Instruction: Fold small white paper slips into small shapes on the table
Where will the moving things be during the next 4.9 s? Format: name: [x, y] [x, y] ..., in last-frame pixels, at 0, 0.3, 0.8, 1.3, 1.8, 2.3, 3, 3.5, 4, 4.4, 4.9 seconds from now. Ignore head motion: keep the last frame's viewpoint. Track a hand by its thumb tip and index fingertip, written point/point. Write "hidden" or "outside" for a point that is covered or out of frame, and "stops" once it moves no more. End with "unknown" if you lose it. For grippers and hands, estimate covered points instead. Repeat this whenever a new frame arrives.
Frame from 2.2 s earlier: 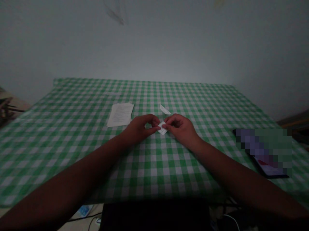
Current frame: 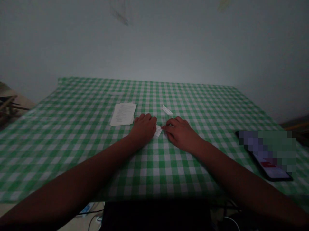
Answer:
small folded white paper slip: [158, 131] [158, 130] [158, 131] [160, 132] [161, 132] [163, 133] [164, 133] [163, 132] stops
left hand: [155, 124]/[154, 125] [155, 125]/[154, 125] [155, 125]/[154, 125] [157, 128]/[155, 129] [158, 129]/[157, 129] [158, 131]/[158, 130] [158, 130]/[158, 130] [159, 134]/[160, 131] [161, 135]/[160, 131] [162, 135]/[160, 130] [162, 130]/[161, 128]
right hand: [166, 133]/[161, 129] [167, 133]/[160, 128] [170, 134]/[163, 129] [167, 134]/[161, 129] [163, 132]/[163, 130] [164, 131]/[162, 129] [163, 142]/[161, 130] [163, 134]/[161, 130] [164, 132]/[163, 130] [166, 128]/[166, 129] [166, 128]/[166, 128]

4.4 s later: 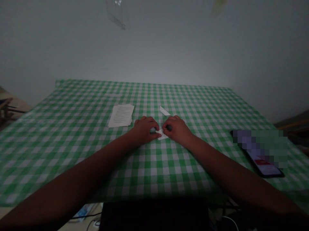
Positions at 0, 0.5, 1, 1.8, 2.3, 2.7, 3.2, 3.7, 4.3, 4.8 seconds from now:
left hand: [160, 136]/[158, 131] [159, 131]/[159, 129] [157, 130]/[158, 129] [159, 132]/[159, 126] [154, 130]/[160, 128] [154, 132]/[159, 130] [155, 131]/[159, 134] [150, 137]/[154, 138] [156, 135]/[158, 130] [157, 132]/[156, 132]
right hand: [164, 129]/[163, 129] [164, 129]/[163, 128] [160, 134]/[163, 129] [164, 126]/[165, 126] [160, 137]/[158, 137] [161, 143]/[157, 140] [167, 136]/[160, 135] [166, 140]/[162, 136] [161, 138]/[162, 133] [163, 131]/[164, 134]

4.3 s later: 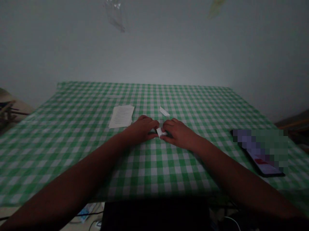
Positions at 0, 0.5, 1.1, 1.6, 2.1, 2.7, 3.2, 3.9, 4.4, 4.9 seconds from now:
left hand: [157, 135]/[158, 131] [157, 133]/[157, 132] [158, 131]/[156, 130] [158, 130]/[159, 129] [158, 130]/[159, 130] [157, 130]/[159, 131] [159, 131]/[160, 130] [156, 129]/[158, 128] [157, 127]/[158, 127] [155, 130]/[158, 128]
right hand: [161, 138]/[162, 134] [163, 132]/[164, 134] [163, 131]/[165, 131] [163, 131]/[162, 130] [162, 131]/[162, 130] [161, 132]/[161, 130] [161, 132]/[161, 130] [161, 130]/[160, 130] [162, 136]/[158, 132] [163, 137]/[158, 132]

